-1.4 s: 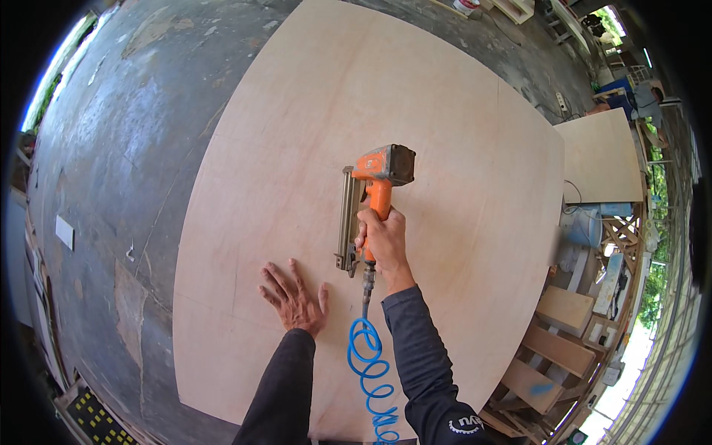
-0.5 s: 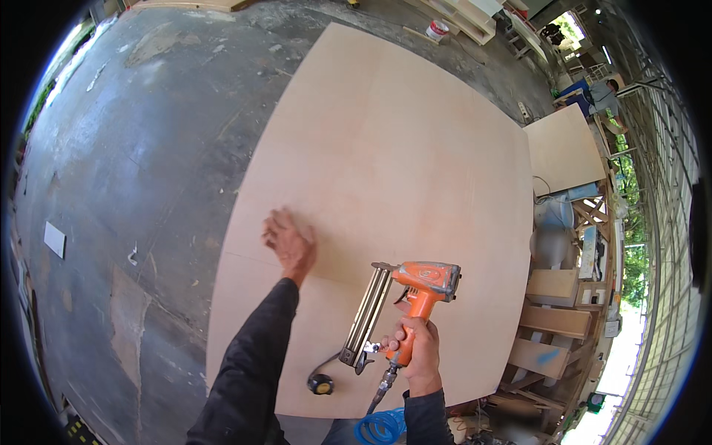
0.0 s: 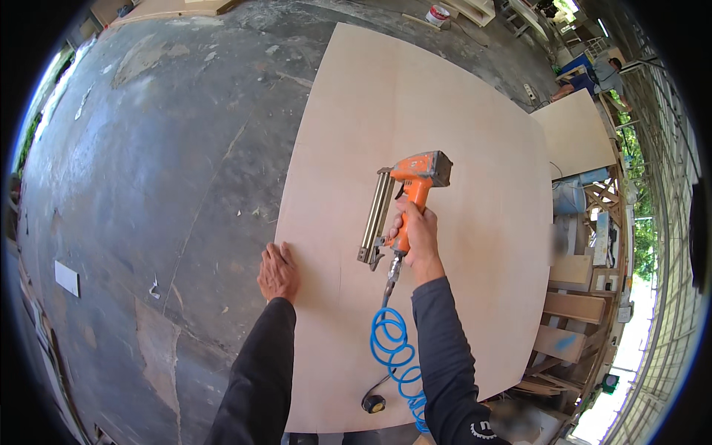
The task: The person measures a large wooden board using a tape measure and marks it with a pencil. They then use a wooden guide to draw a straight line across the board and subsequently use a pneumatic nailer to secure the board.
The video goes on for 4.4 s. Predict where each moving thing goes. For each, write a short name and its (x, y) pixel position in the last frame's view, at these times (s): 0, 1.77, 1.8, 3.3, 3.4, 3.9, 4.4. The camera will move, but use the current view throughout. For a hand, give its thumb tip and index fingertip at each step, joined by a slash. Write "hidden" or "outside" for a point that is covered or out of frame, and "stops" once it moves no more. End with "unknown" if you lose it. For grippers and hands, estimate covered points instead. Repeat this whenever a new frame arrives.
orange pneumatic nailer: (412, 197) (398, 179) (398, 179) (352, 162) (352, 162) (401, 230) (458, 415)
blue coiled air hose: (397, 356) (410, 358) (410, 358) (391, 357) (392, 356) (414, 398) outside
left hand: (284, 245)/(275, 252) (290, 254)/(280, 260) (290, 254)/(280, 259) (292, 255)/(282, 258) (291, 255)/(281, 259) (289, 252)/(279, 257) (275, 232)/(253, 215)
right hand: (400, 202)/(397, 203) (388, 187)/(389, 186) (388, 187)/(388, 186) (342, 176)/(344, 174) (341, 176)/(344, 173) (390, 243)/(393, 245) (452, 426)/(442, 409)

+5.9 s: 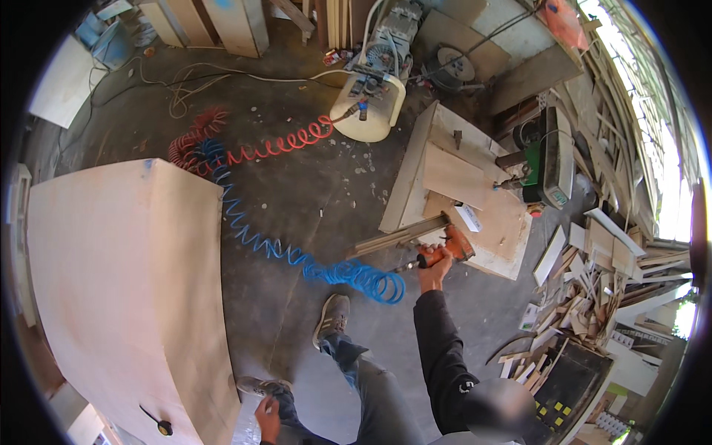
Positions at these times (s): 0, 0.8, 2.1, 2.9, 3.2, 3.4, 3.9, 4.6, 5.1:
orange pneumatic nailer: (448, 245) (434, 216) stops
large plywood board with attached panels: (106, 306) (106, 306) (106, 306) (106, 306) (106, 306) (106, 306) (106, 306) (114, 333) (104, 338)
blue coiled air hose: (323, 270) (296, 185) stops
red coiled air hose: (211, 145) (211, 145) (211, 145) (225, 119) (303, 88) (279, 81) stops
left hand: (276, 402)/(271, 395) (293, 442)/(290, 439) (144, 247)/(130, 248) (151, 264)/(141, 270) (157, 260)/(143, 267) (153, 250)/(139, 256) (181, 400)/(179, 416) outside outside
right hand: (443, 247)/(440, 247) (441, 233)/(440, 235) (249, 172)/(249, 161) (260, 121)/(259, 114) (355, 102)/(353, 91) (308, 153)/(314, 154) (215, 125)/(224, 127) (209, 89)/(213, 93) (203, 74)/(206, 81)

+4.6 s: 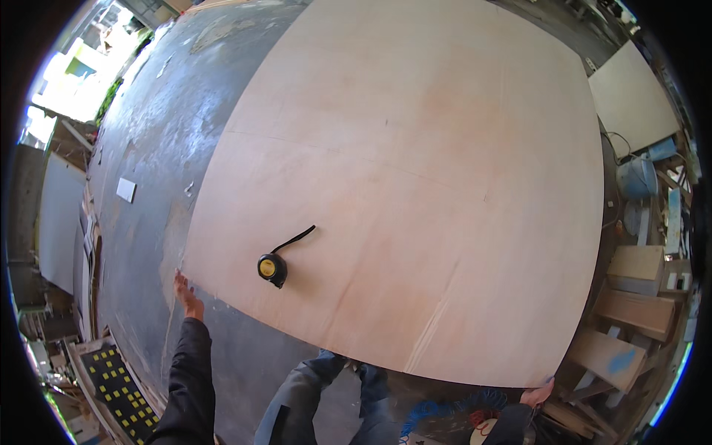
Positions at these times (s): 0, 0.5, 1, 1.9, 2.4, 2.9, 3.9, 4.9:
black and yellow tape measure: (271, 268) (271, 268) (271, 268) (271, 268) (224, 226) outside (232, 372) (136, 166)
large plywood board with attached panels: (406, 167) (413, 163) (364, 139) (392, 109) stops
left hand: (177, 270)/(179, 268) (175, 255)/(185, 248) (154, 188)/(162, 184) (193, 160)/(194, 144) (242, 210)/(235, 203) (394, 408)/(393, 411) (229, 364)/(235, 360) (138, 173)/(143, 173)
right hand: (554, 378)/(550, 370) (563, 391)/(559, 381) (502, 419)/(501, 406) (428, 407)/(427, 397) (415, 375)/(416, 375) (352, 444)/(382, 430) (245, 355)/(249, 354) (157, 171)/(168, 175)

